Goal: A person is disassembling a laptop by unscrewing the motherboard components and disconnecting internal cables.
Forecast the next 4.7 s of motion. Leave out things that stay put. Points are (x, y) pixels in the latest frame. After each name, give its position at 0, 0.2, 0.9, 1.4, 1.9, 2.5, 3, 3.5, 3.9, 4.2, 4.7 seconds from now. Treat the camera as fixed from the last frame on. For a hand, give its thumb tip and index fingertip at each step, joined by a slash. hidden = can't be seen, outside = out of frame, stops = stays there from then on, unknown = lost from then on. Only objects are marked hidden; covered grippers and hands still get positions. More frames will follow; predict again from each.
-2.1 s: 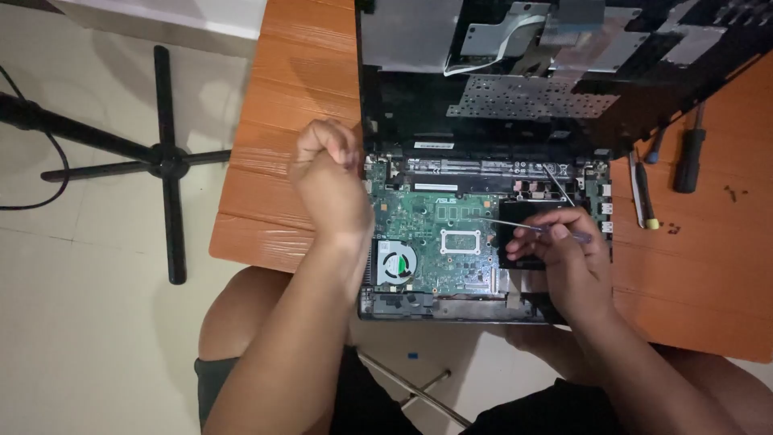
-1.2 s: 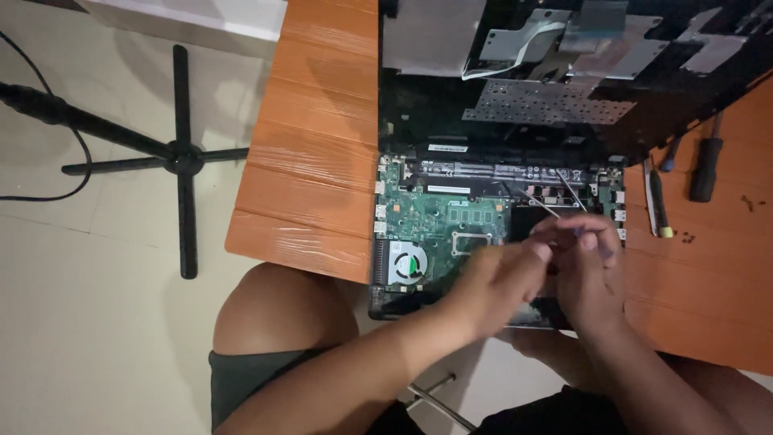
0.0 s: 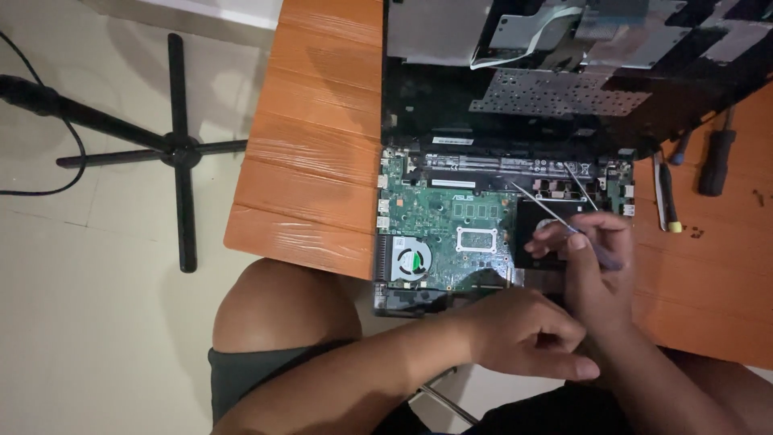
clear purple-handled screwdriver: (565, 224) (561, 227) (564, 231) (561, 238) (579, 257) (539, 267) (527, 265) (541, 265) (582, 218) (550, 212) (550, 212)
left hand: (589, 369)/(536, 352) (594, 371)/(534, 355) (557, 367)/(558, 376) (550, 377)/(548, 379) (548, 374)/(585, 380) (543, 388)/(551, 367) (541, 391)/(554, 361) (547, 397)/(557, 365) (575, 412)/(597, 352) (585, 403)/(600, 352) (598, 394)/(609, 354)
right hand: (576, 236)/(577, 225) (570, 228)/(571, 227) (579, 224)/(566, 226) (569, 233)/(564, 228) (592, 258)/(576, 251) (537, 266)/(520, 261) (526, 265)/(513, 261) (538, 270)/(526, 260) (573, 243)/(573, 210) (528, 267)/(535, 215) (530, 257)/(536, 219)

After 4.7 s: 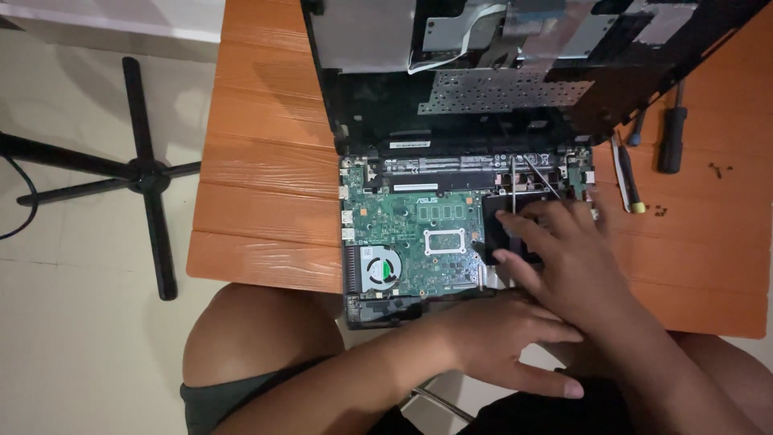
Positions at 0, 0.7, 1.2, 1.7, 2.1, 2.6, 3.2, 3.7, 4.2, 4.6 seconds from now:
clear purple-handled screwdriver: (553, 192) (560, 199) (553, 213) (551, 214) (562, 206) (514, 257) (522, 238) (514, 245) (508, 250) (507, 250)
left hand: (572, 390)/(584, 346) (565, 395)/(590, 337) (568, 397)/(592, 341) (567, 399)/(590, 340) (561, 386)/(599, 323) (546, 396)/(555, 374) (551, 399)/(549, 371) (551, 403)/(560, 374) stops
right hand: (499, 255)/(502, 216) (573, 225)/(589, 231) (560, 237)/(558, 228) (557, 239)/(552, 232) (560, 228)/(562, 216) (538, 252)/(545, 244) (541, 236)/(552, 225) (528, 242)/(529, 232) (518, 246)/(516, 236) (511, 249)/(531, 222)

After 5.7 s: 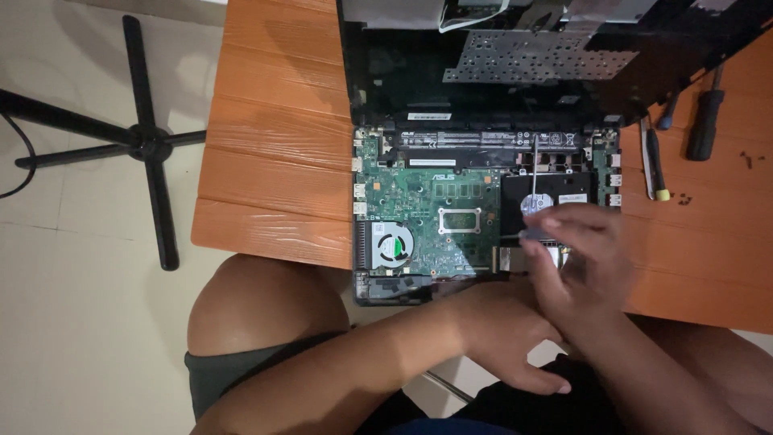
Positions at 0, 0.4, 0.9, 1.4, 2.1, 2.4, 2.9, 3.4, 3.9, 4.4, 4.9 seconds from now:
clear purple-handled screwdriver: (534, 234) (536, 234) (649, 198) (652, 203) (646, 205) (626, 207) (569, 221) (555, 217) (554, 218) (564, 197) (535, 234)
left hand: (561, 388)/(568, 359) (563, 390)/(571, 359) (570, 392)/(595, 342) (569, 391)/(594, 342) (569, 391)/(593, 344) (565, 392)/(588, 345) (559, 392)/(581, 342) (560, 392)/(578, 343) (561, 391)/(579, 343) (565, 393)/(573, 361) (565, 389)/(564, 359)
right hand: (527, 233)/(547, 225) (542, 239)/(541, 209) (723, 161)/(690, 189) (720, 163)/(686, 181) (708, 160)/(678, 178) (679, 159)/(653, 186) (604, 176)/(601, 189) (572, 187)/(576, 192) (567, 193)/(569, 197) (581, 210)/(613, 218) (554, 234)/(538, 229)

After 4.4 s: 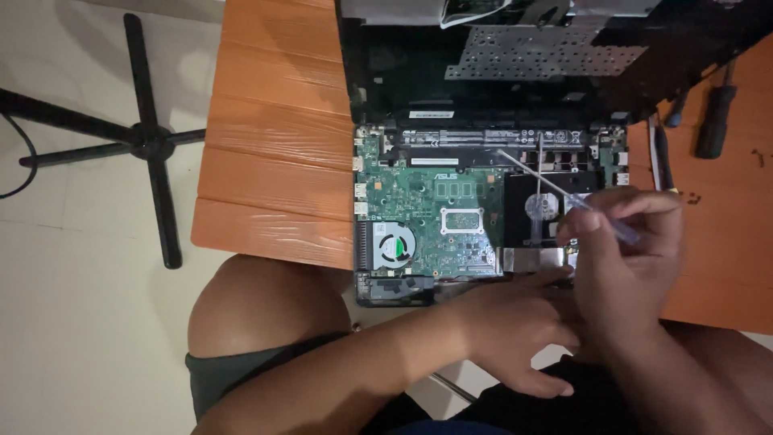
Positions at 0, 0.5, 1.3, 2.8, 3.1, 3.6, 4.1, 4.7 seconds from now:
clear purple-handled screwdriver: (568, 196) (540, 234) (523, 237) (588, 184) (568, 186) stops
left hand: (568, 395)/(577, 362) (568, 391)/(567, 360) (567, 389)/(565, 358) (537, 340)/(531, 357) (552, 344)/(531, 352) (544, 348)/(529, 354) (540, 345)/(530, 356) (533, 338)/(537, 361)
right hand: (586, 209)/(618, 218) (557, 234)/(541, 228) (538, 236)/(524, 233) (598, 204)/(578, 190) (542, 234)/(558, 207) (548, 226)/(556, 210) (542, 227)/(544, 203) (512, 251)/(526, 211)

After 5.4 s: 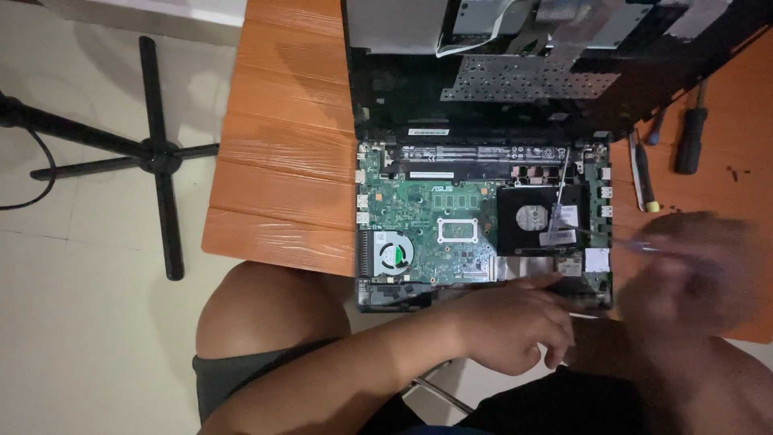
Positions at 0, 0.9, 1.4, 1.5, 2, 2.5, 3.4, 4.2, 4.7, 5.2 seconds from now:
clear purple-handled screwdriver: (640, 247) (621, 234) (620, 233) (620, 233) (621, 232) (625, 232) (632, 240) (623, 236) (669, 221) (647, 244)
left hand: (531, 346)/(548, 367) (543, 349)/(558, 371) (352, 84)/(337, 79) (358, 81)/(343, 75) (347, 70)/(341, 74) (347, 70)/(348, 72) (346, 68)/(357, 70) (346, 68)/(350, 66) (345, 70)/(353, 67) (350, 77)/(363, 74)
right hand: (662, 258)/(657, 238) (581, 273)/(616, 222) (585, 273)/(607, 224) (585, 274)/(609, 224) (587, 272)/(611, 222) (585, 270)/(608, 219) (584, 244)/(612, 223) (578, 241)/(615, 214) (653, 215)/(641, 209) (704, 215)/(651, 222)

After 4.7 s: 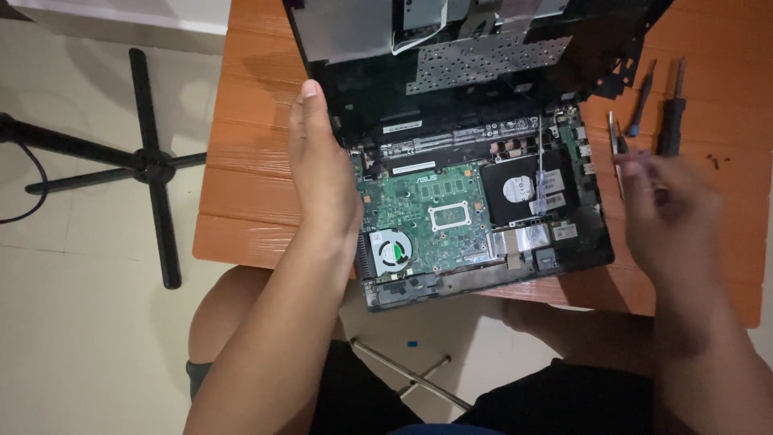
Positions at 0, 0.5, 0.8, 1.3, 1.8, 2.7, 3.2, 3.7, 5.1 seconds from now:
clear purple-handled screwdriver: (646, 169) (628, 196) (596, 180) (589, 177) (582, 184) (553, 198) (544, 206) (538, 217) (567, 217)
right hand: (630, 167)/(618, 163) (677, 158)/(628, 174) (621, 166)/(597, 177) (604, 171)/(587, 174) (601, 181)/(578, 180) (568, 202)/(541, 198) (557, 216)/(542, 210) (541, 235)/(535, 222) (585, 204)/(562, 213)

